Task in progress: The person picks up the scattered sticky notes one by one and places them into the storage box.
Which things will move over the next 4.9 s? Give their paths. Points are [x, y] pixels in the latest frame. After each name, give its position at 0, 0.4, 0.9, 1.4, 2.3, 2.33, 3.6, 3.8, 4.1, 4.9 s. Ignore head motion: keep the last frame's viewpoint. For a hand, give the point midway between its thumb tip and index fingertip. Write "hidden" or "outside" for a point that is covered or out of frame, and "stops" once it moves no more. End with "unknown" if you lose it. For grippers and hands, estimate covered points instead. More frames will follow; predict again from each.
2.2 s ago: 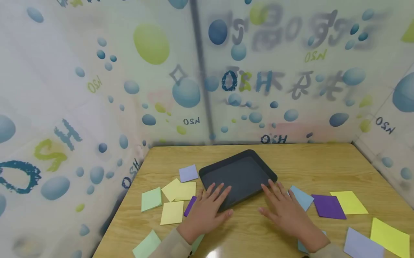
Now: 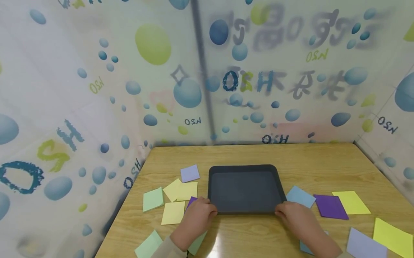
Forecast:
light blue sticky note pad: [307, 246] [307, 246] [307, 246] [307, 246] [307, 246] [307, 246] [313, 237] [311, 235] [309, 230] [287, 206]
right hand: [273, 216] [274, 222] [274, 223] [289, 217] [304, 228] [304, 229] [304, 222] [304, 220] [304, 217] [282, 196]

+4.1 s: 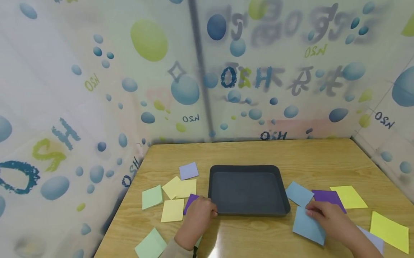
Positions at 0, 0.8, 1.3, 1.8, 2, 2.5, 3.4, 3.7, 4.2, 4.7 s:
light blue sticky note pad: [309, 226] [288, 203] [277, 196] [273, 201] stops
right hand: [303, 212] [281, 192] [270, 187] [264, 192] [264, 195] [263, 194] [263, 196] [263, 197] [265, 197] [271, 186]

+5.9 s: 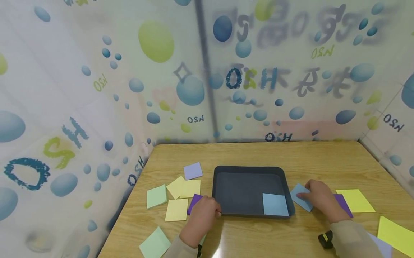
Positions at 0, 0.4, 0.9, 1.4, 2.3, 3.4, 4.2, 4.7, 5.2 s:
light blue sticky note pad: [303, 197] [303, 197] [303, 197] [304, 195] [299, 187] [279, 196] [275, 203] stops
right hand: [300, 192] [300, 193] [302, 189] [301, 183] [293, 174] [270, 184] [266, 193] [266, 195] [266, 196]

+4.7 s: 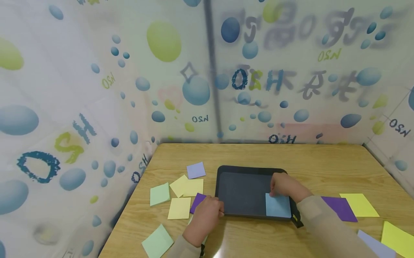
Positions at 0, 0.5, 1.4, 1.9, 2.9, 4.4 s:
dark purple sticky note pad: [340, 209] [340, 209] [340, 209] [340, 209] [336, 209] [328, 202]
right hand: [269, 196] [269, 197] [271, 190] [291, 191] [319, 197] [318, 190]

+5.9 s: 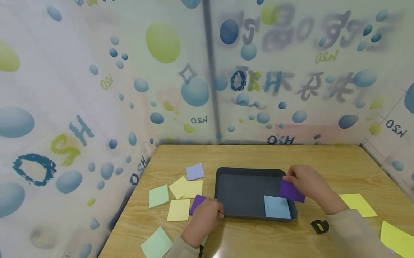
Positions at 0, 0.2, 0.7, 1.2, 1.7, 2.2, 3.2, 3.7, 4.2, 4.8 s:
dark purple sticky note pad: [292, 191] [285, 192] [270, 195] [262, 200] [258, 204] [254, 205] stops
right hand: [283, 180] [277, 183] [260, 185] [252, 189] [248, 193] [244, 194] [244, 194] [251, 192] [262, 193] [274, 193]

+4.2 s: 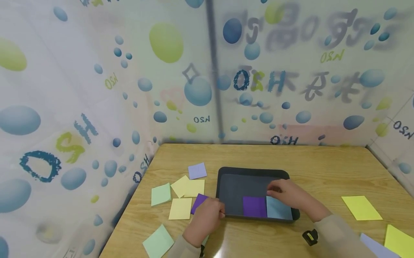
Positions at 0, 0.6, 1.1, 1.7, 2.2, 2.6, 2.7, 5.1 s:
right hand: [263, 193] [276, 194] [289, 193] [310, 194] [323, 196] [334, 198] [339, 199] unknown

